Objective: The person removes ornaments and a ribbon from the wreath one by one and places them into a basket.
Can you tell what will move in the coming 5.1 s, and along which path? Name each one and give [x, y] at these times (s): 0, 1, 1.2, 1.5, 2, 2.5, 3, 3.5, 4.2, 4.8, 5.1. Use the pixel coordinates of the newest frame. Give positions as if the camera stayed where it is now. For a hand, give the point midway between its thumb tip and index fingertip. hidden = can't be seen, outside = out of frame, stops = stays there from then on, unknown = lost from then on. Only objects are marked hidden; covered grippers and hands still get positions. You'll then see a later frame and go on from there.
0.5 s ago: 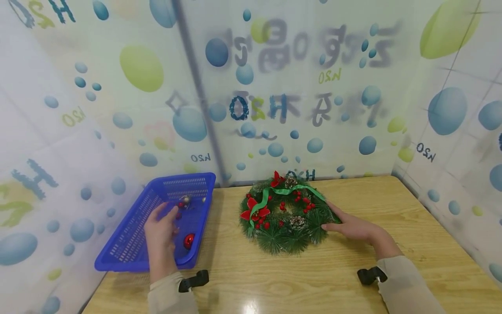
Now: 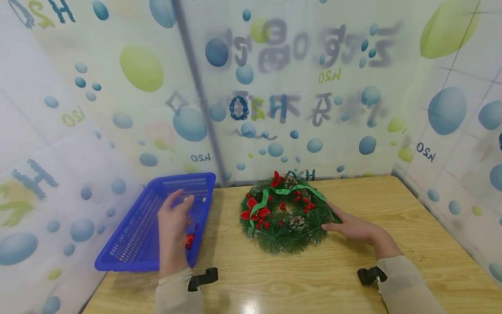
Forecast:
green ribbon: [284, 191] [283, 192] [283, 192] [283, 191] [283, 192] [283, 191] [282, 191] [274, 191] [263, 185] [246, 191] [227, 193]
left hand: [183, 191] [251, 209] [248, 217] [249, 223] [249, 222] [245, 216] [239, 195] [221, 183] [187, 174] [157, 178] [131, 179]

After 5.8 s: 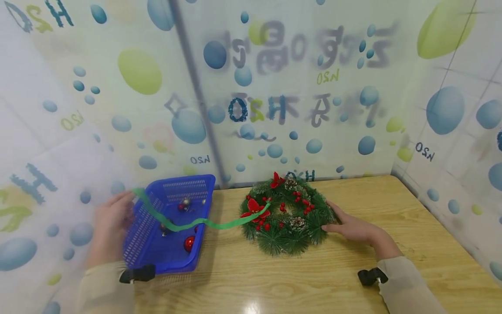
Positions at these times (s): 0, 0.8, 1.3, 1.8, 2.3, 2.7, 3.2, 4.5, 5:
green ribbon: [201, 222] [205, 221] [205, 221] [207, 221] [207, 221] [205, 221] [202, 220] [186, 222] [183, 224]
left hand: [130, 192] [155, 190] [238, 196] [261, 208] [260, 209] [253, 204] [234, 193] [161, 185] [157, 197]

